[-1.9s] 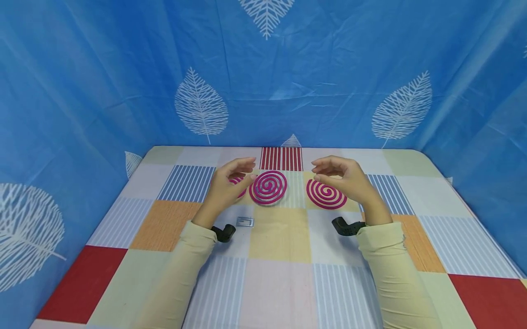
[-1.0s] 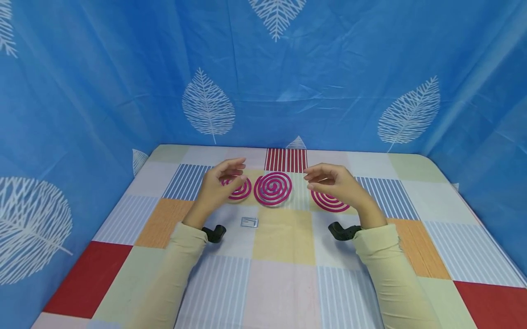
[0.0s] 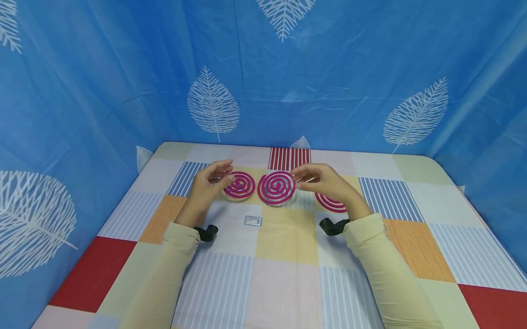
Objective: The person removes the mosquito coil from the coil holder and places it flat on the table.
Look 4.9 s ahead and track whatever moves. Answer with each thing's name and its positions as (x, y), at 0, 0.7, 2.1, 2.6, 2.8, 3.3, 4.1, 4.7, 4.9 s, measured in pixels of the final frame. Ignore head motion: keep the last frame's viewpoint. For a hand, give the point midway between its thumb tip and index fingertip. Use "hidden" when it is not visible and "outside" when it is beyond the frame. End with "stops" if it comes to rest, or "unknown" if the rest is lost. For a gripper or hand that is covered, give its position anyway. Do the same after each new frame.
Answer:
left hand: (233, 169) (226, 172) (224, 180) stops
right hand: (297, 181) (284, 183) (268, 183) (264, 178) (262, 177) (259, 177) (253, 180) stops

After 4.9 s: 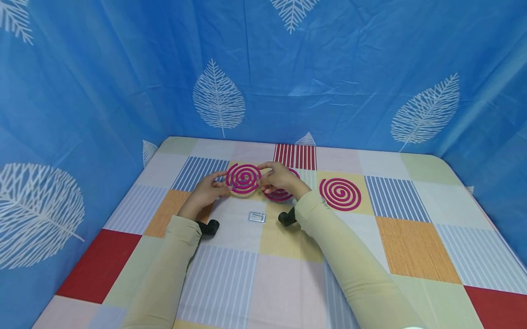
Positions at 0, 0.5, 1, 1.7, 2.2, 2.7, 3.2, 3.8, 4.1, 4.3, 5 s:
pink spiral mosquito coil: (244, 178) (244, 177) (244, 172) (247, 166) (248, 165) (252, 165) (257, 166) (265, 168) (270, 170) (273, 171) (282, 178)
left hand: (230, 179) (230, 177) (228, 173) (231, 167) (232, 165) (235, 165) (240, 165) (248, 166) (252, 168) (254, 170) (265, 176)
right hand: (259, 175) (260, 175) (260, 171) (263, 165) (266, 163) (270, 164) (276, 166) (285, 169) (288, 172) (291, 173) (300, 179)

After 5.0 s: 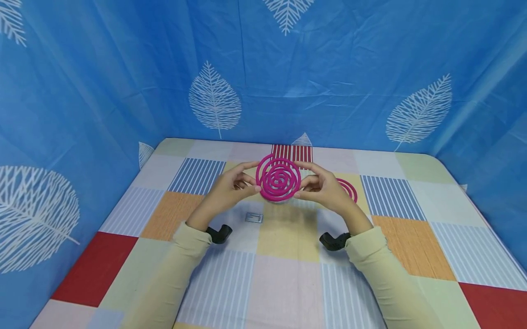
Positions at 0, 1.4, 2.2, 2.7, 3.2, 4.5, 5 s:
pink spiral mosquito coil: (278, 178) (297, 187) (307, 186) (314, 185) (320, 186) (337, 186) (345, 187)
left hand: (261, 176) (281, 184) (291, 184) (298, 183) (305, 183) (320, 183) (329, 184)
right hand: (296, 180) (315, 188) (323, 187) (332, 186) (337, 187) (352, 186) (362, 187)

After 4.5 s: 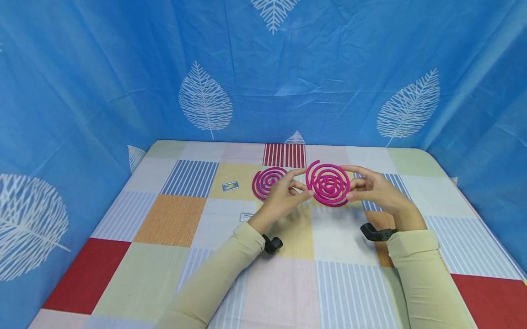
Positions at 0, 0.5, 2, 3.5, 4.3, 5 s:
pink spiral mosquito coil: (329, 184) (337, 184) (364, 184) (376, 185) (377, 188) (377, 190)
left hand: (312, 181) (321, 182) (348, 183) (360, 184) (363, 186) (364, 191)
right hand: (344, 183) (354, 183) (380, 186) (395, 188) (396, 191) (397, 193)

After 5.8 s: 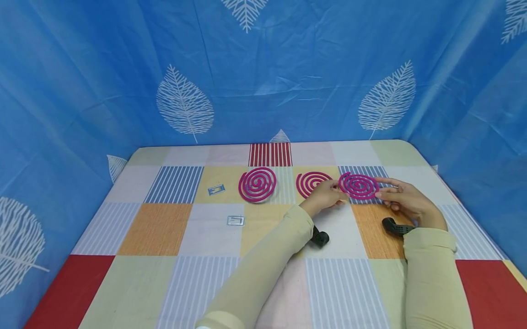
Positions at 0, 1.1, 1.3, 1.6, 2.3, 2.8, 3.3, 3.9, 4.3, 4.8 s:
left hand: (347, 189) (346, 189) (347, 189) (348, 190) (351, 187) (352, 181) (350, 175) (345, 171) (341, 169) (333, 169)
right hand: (375, 186) (378, 189) (379, 189) (380, 190) (380, 180) (380, 173) (374, 171) (369, 169) (365, 168) (359, 168)

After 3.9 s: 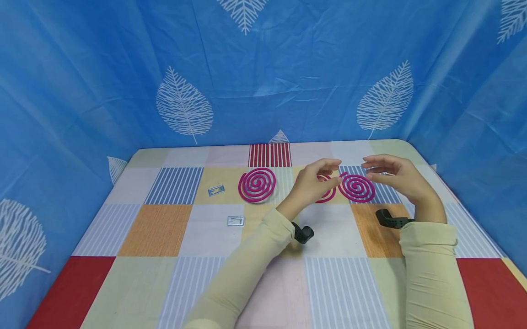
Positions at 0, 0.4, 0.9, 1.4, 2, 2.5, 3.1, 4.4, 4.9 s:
left hand: (344, 171) (340, 169) (331, 168) (320, 170) (306, 170) (293, 173) (275, 174) (244, 172) (241, 174)
right hand: (368, 169) (363, 167) (357, 167) (347, 170) (335, 173) (324, 178) (313, 184) (294, 184) (288, 183)

